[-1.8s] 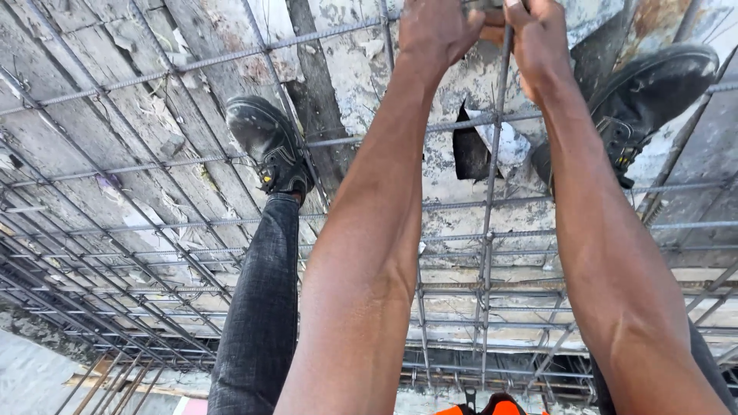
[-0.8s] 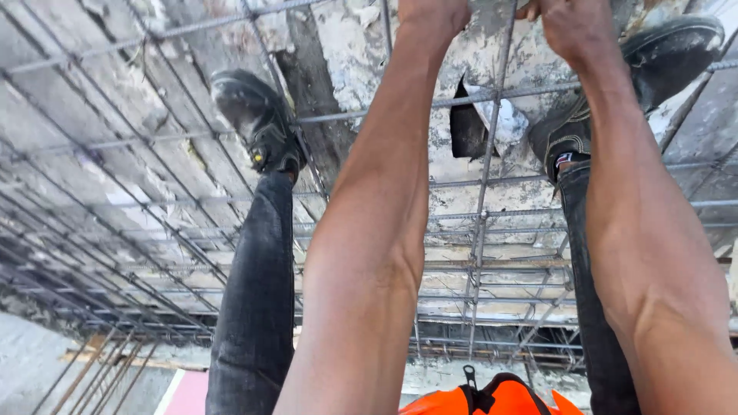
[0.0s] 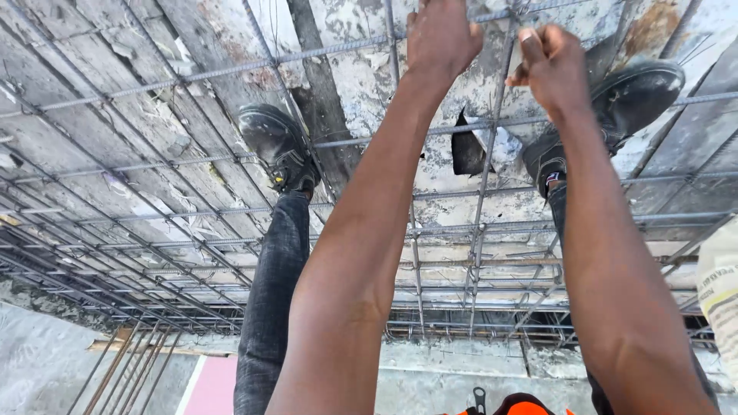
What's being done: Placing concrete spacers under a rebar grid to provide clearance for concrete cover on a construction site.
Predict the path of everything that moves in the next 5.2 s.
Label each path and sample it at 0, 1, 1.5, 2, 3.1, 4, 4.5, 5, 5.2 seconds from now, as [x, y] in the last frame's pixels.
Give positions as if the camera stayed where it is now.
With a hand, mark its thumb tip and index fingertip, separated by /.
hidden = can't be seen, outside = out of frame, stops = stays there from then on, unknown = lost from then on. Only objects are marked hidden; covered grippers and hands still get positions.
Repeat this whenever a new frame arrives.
left hand: [477, 30]/[468, 5] [458, 104]/[521, 53] [420, 259]/[414, 235] [449, 245]/[452, 214] [408, 213]/[428, 200] [379, 220]/[411, 203] [384, 225]/[428, 213] [375, 217]/[423, 211] [379, 213]/[423, 209]
right hand: [524, 34]/[524, 52] [517, 56]/[518, 76] [524, 35]/[538, 57] [541, 34]/[538, 41] [540, 43]/outside [534, 43]/[560, 9] [550, 33]/[566, 41] [527, 33]/outside [536, 24]/[528, 40]

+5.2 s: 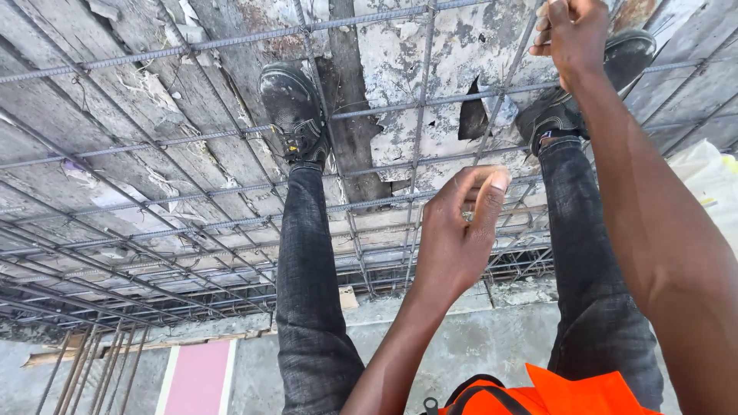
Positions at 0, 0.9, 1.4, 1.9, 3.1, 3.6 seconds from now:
left hand: [499, 181]/[509, 175] [492, 181]/[501, 169] [477, 177]/[493, 162] [470, 179]/[479, 170] [479, 173]/[490, 171] [472, 175]/[480, 174]
right hand: outside/[540, 9] [538, 7]/[552, 3] outside/[559, 17] [540, 13]/[529, 31] [542, 21]/[547, 26] [525, 25]/[535, 29]

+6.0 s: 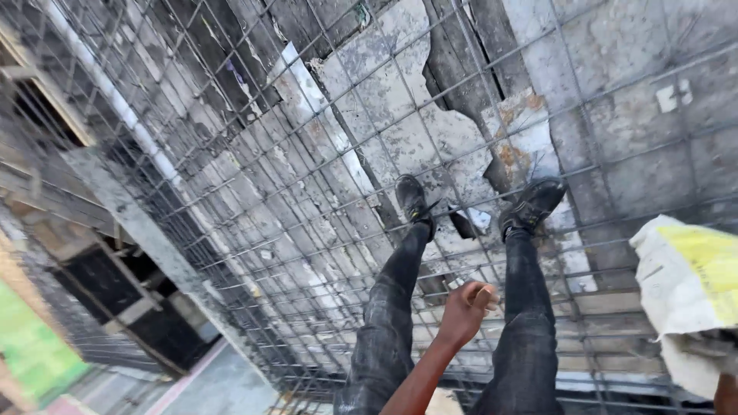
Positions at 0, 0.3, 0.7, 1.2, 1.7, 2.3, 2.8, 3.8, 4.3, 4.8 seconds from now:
small gray concrete spacer block: hidden hidden [467, 237] [475, 239] [527, 258] [495, 207] [351, 150] [406, 80] outside outside
left hand: [491, 290]/[496, 289] [476, 271]/[476, 261] [432, 272]/[420, 218] [451, 254]/[451, 236] [505, 251]/[511, 244] [456, 190]/[474, 187] [342, 152]/[345, 146] [396, 81]/[395, 82] [506, 69]/[498, 90] [511, 40]/[491, 54]

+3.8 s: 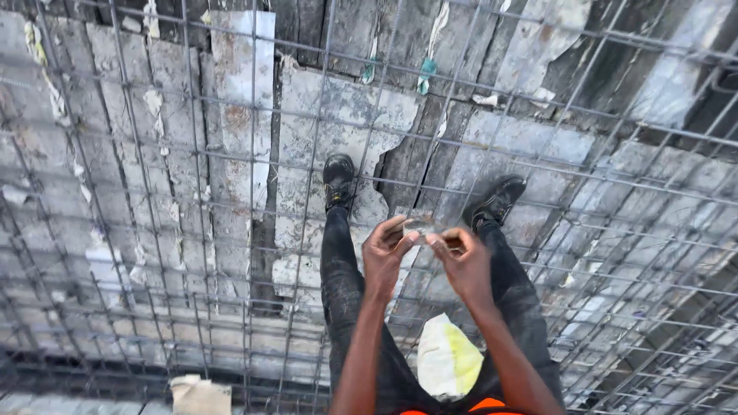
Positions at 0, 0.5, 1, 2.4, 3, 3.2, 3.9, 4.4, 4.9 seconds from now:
small gray concrete spacer block: [420, 229] [488, 163] [464, 127] [452, 132] [472, 143] [458, 171] [438, 151] [436, 140] [435, 148]
left hand: [419, 234]/[405, 217] [436, 205]/[419, 205] [441, 177]/[420, 165] [440, 169]/[431, 168] [438, 170]/[433, 168] [440, 172]/[435, 171] [438, 173]/[436, 176] [435, 171]/[435, 180] [435, 182]/[421, 177]
right hand: [430, 236]/[440, 235] [487, 169]/[496, 176] [464, 126]/[474, 133] [457, 125]/[461, 122] [483, 141]/[488, 141] [468, 169]/[473, 172] [444, 152]/[450, 153] [440, 150]/[443, 146] [441, 159]/[443, 155]

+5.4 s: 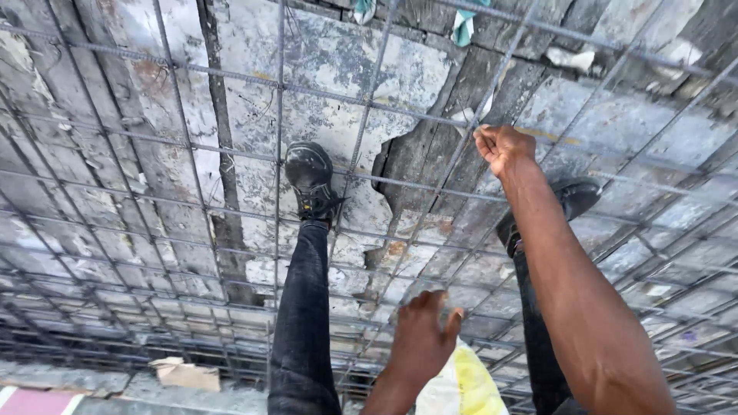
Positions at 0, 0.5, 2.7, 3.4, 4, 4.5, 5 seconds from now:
left hand: [460, 311]/[448, 298] [504, 295]/[490, 273] [456, 275]/[471, 259] [457, 263]/[469, 262] [424, 255]/[438, 256] [414, 242]/[432, 248] [424, 241]/[440, 247]
right hand: [481, 127]/[484, 127] [469, 103]/[487, 102] [484, 136]/[498, 142] [475, 139]/[481, 158] [487, 143]/[490, 137] [467, 140]/[475, 148] [463, 140]/[464, 143]

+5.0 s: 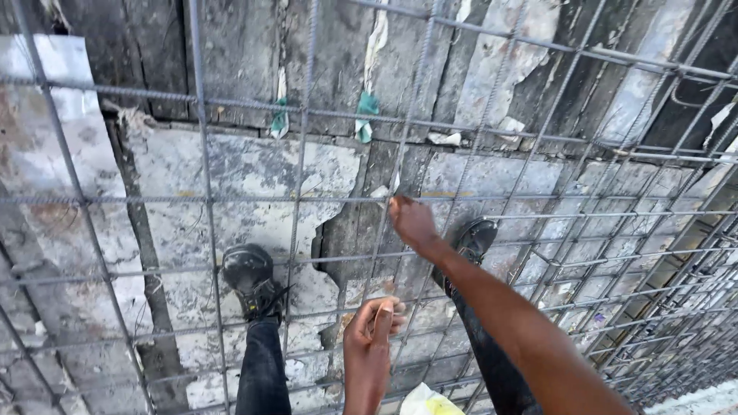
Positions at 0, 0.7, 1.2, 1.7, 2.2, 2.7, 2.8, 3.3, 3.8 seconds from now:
left hand: [387, 303]/[400, 304] [387, 293]/[398, 295] [386, 305]/[395, 310] [392, 306]/[398, 312] [399, 304]/[400, 307] [400, 305]/[398, 306] [404, 308]/[400, 306] [403, 309]/[398, 307] [409, 307]/[406, 308]
right hand: [391, 203]/[392, 204] [393, 198]/[390, 208] [493, 151]/[484, 162] [507, 147]/[494, 151] [500, 131]/[512, 144] [503, 149]/[513, 139] [512, 152]/[519, 152] [517, 146]/[524, 153] [510, 132]/[523, 135]

